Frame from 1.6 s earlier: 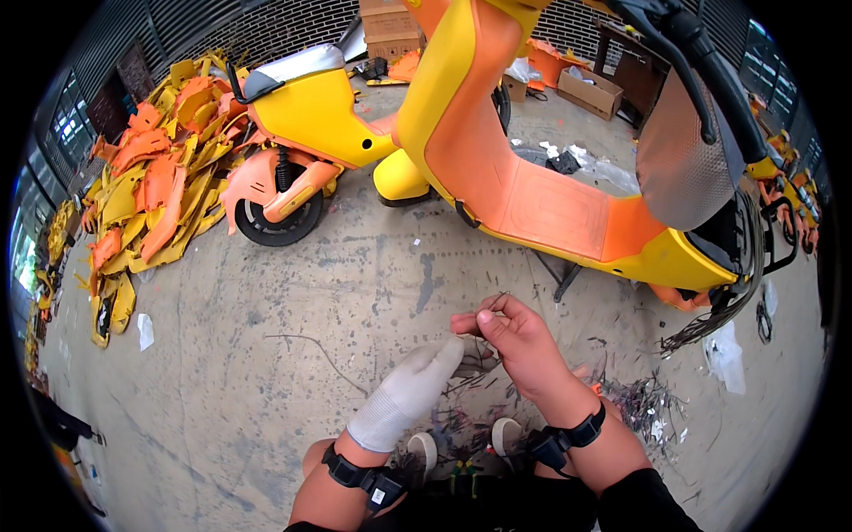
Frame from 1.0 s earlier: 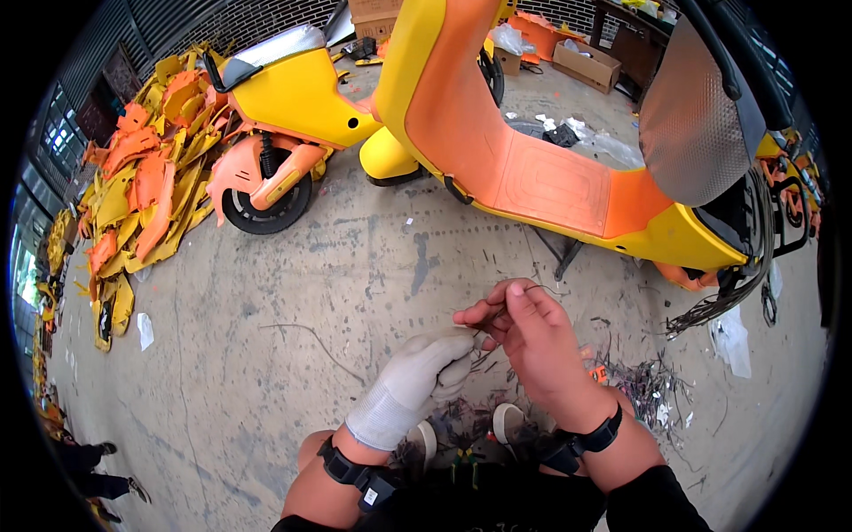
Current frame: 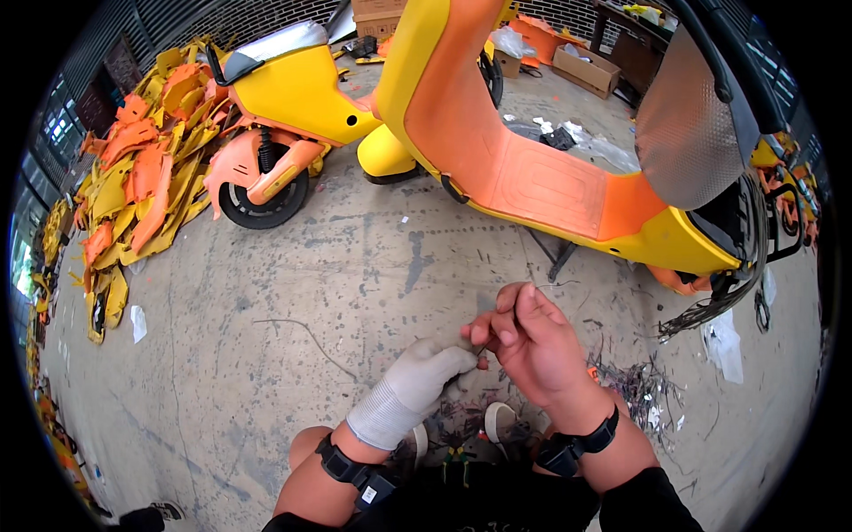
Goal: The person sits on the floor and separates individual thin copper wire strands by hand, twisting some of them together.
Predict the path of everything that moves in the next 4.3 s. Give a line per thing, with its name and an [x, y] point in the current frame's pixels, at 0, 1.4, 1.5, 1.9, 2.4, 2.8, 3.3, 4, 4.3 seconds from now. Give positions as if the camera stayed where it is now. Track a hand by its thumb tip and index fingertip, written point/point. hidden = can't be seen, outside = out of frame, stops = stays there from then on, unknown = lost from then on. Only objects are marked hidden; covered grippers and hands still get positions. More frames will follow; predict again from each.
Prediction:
thin wire strands: [503, 321] [524, 319] [519, 324] [517, 325] [544, 305] [543, 307] [528, 318] [546, 307] [539, 313]
left hand: [466, 359]/[477, 361] [476, 366]/[481, 353] [484, 367]/[490, 358] [483, 372]/[491, 377] [474, 371]/[484, 372] [478, 377]/[492, 374] [485, 374]/[501, 372] [477, 380]/[488, 385] [486, 385]/[505, 391]
right hand: [529, 282]/[502, 306] [539, 274]/[525, 306] [531, 279]/[517, 311] [529, 282]/[513, 315] [561, 257]/[548, 288] [560, 258]/[549, 286] [540, 273]/[527, 303] [560, 259]/[546, 291] [551, 266]/[539, 300]

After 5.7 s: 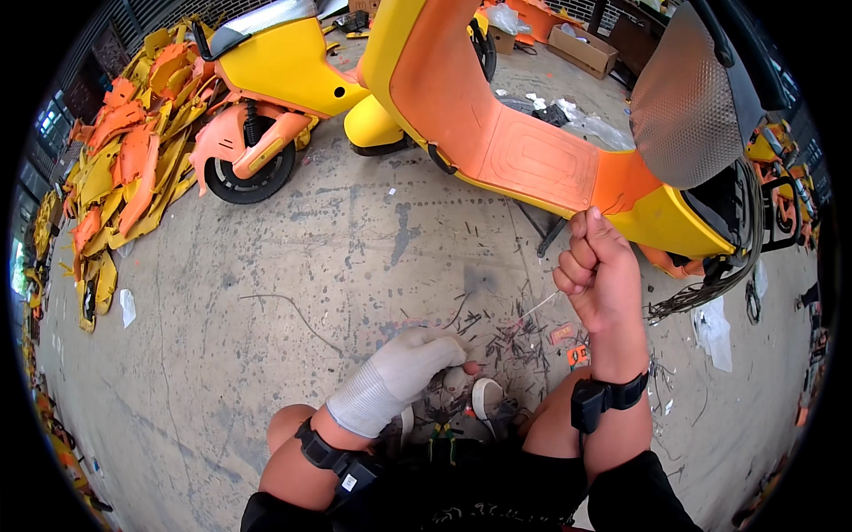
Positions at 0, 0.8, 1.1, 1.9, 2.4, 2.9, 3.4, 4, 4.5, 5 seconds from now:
thin wire strands: [566, 282] [520, 263] [492, 280] [480, 289] [491, 296] [510, 285] [490, 300] [510, 290] [519, 284] [505, 293]
left hand: [453, 355]/[468, 361] [432, 301]/[420, 273] [443, 325]/[448, 308] [452, 317]/[471, 324] [459, 339]/[473, 354] [459, 349]/[477, 353] [460, 351]/[475, 355] [455, 351]/[472, 366] [460, 359]/[480, 363] [462, 360]/[477, 364]
right hand: [598, 205]/[585, 234] [533, 228]/[509, 252] [505, 241]/[462, 257] [487, 260]/[447, 270] [512, 246]/[495, 286] [524, 238]/[509, 277] [500, 257]/[486, 298] [528, 240]/[513, 284] [535, 235]/[522, 276] [517, 249]/[506, 291]

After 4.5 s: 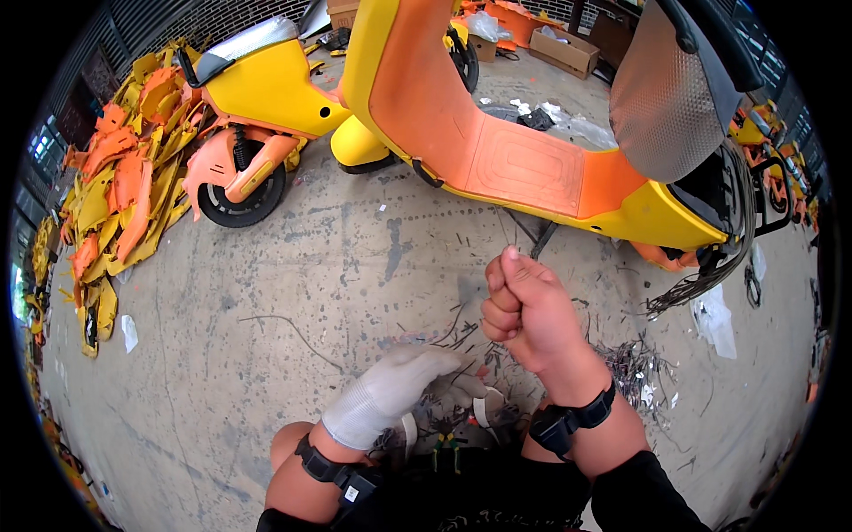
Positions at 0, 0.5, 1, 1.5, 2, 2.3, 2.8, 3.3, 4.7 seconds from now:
thin wire strands: [503, 293] [490, 302] [524, 287] [510, 288] [506, 300] [499, 299] [486, 293] [481, 294] [461, 307]
left hand: [450, 369]/[472, 372] [453, 369]/[469, 373] [439, 368]/[457, 375] [438, 374]/[464, 358] [465, 388]/[490, 377] [462, 383]/[484, 378] [458, 372]/[480, 374] [450, 363]/[473, 363] [413, 344]/[429, 354]
right hand: [514, 244]/[504, 285] [497, 259]/[489, 301] [539, 231]/[528, 269] [515, 241]/[507, 273] [511, 244]/[501, 269] [522, 238]/[492, 256] [494, 258]/[487, 290] [499, 255]/[478, 286] [471, 309]/[471, 321]

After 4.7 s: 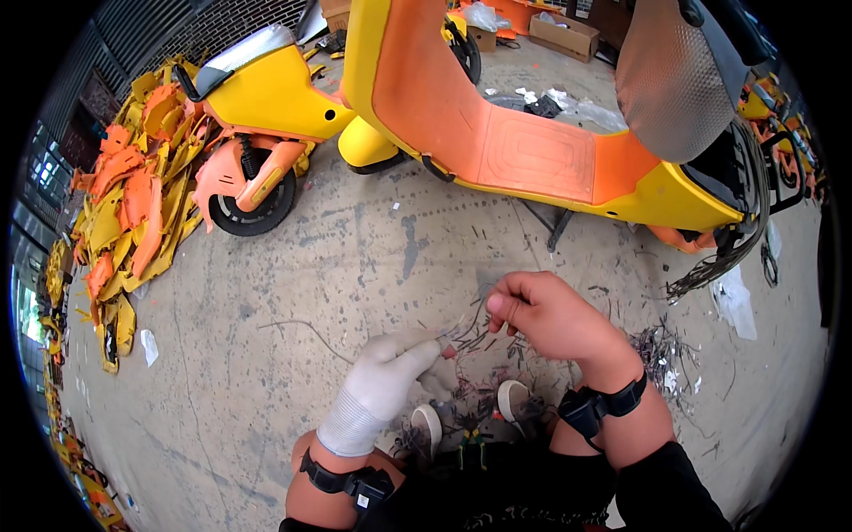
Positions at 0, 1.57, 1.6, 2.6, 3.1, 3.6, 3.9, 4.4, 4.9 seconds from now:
thin wire strands: [479, 305] [466, 304] [467, 304] [462, 320] [473, 324] [474, 301] [474, 304] [497, 282] [542, 272]
left hand: [432, 345]/[449, 353] [446, 345]/[464, 357] [446, 346]/[464, 357] [447, 347]/[464, 355] [442, 353]/[458, 356] [448, 346]/[470, 349] [444, 350]/[464, 351] [457, 363]/[471, 367] [445, 366]/[458, 372]
right hand: [490, 306]/[490, 317] [458, 327]/[467, 330] [457, 326]/[465, 330] [457, 329]/[462, 340] [476, 300]/[474, 325] [466, 311]/[465, 325] [482, 286]/[468, 305] [506, 263]/[495, 283] [556, 219]/[544, 238]

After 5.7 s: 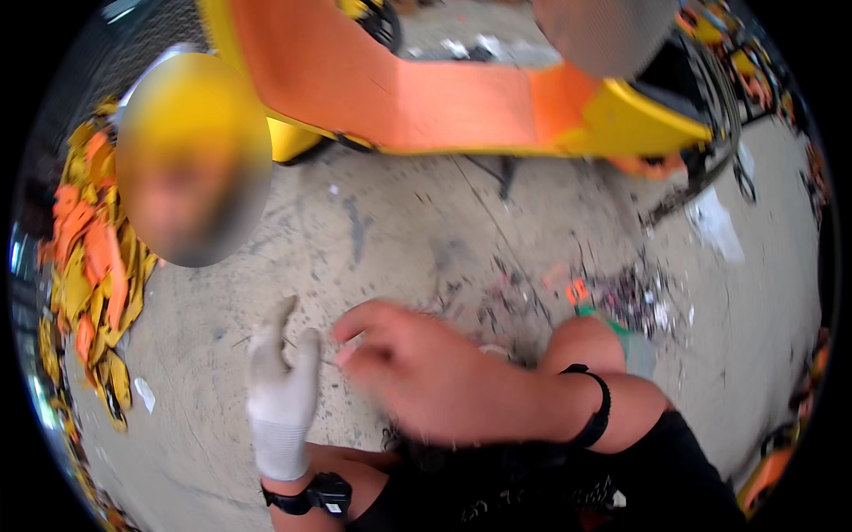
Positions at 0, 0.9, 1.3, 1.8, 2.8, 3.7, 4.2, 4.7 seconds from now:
thin wire strands: hidden [378, 272] [393, 259] [423, 235] [396, 268] [403, 257] [384, 269] [389, 265]
left hand: [302, 339]/[283, 308] [381, 358]/[407, 345] [379, 372]/[412, 361] [350, 354]/[358, 336] [394, 358]/[421, 351] [392, 358]/[413, 359] [392, 359]/[413, 365] [390, 369]/[409, 370]
right hand: [342, 352]/[339, 351] [372, 265]/[363, 287] [389, 230]/[382, 250] [423, 196]/[413, 216] [390, 235]/[384, 257] [396, 228]/[379, 256] [382, 252]/[380, 286] [385, 243]/[382, 280]

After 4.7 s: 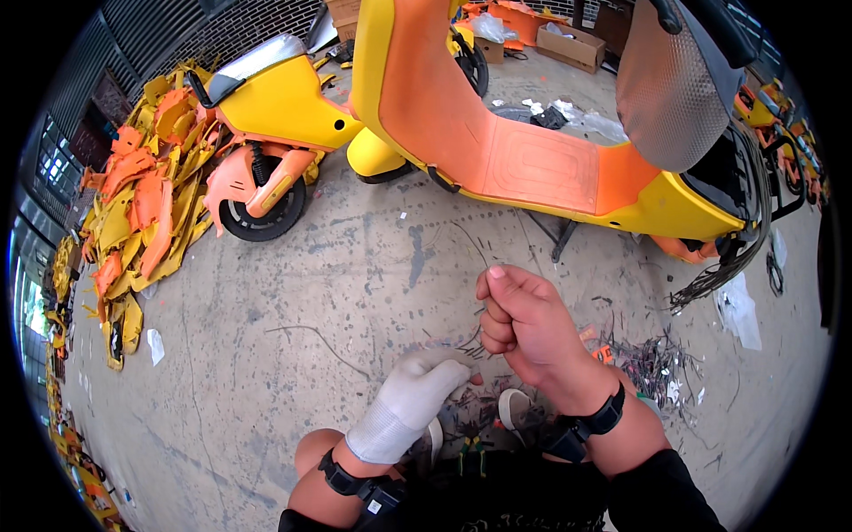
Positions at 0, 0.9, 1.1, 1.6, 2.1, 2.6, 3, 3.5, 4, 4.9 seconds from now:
thin wire strands: [489, 286] [534, 267] [592, 264] [575, 241] [514, 276] [535, 273] [544, 274] [547, 270] [549, 269] [620, 222]
left hand: [462, 371]/[474, 377] [445, 378]/[460, 381] [418, 371]/[435, 375] [344, 320]/[347, 317] [482, 364]/[497, 361] [470, 379]/[484, 378] [460, 374]/[474, 381] [452, 377]/[466, 379] [445, 383]/[460, 385] [317, 325]/[331, 323]
right hand: [497, 268]/[487, 295] [550, 236]/[538, 262] [597, 210]/[585, 229] [589, 214]/[577, 225] [524, 248]/[514, 265] [543, 237]/[532, 255] [555, 236]/[541, 258] [557, 233]/[543, 255] unknown

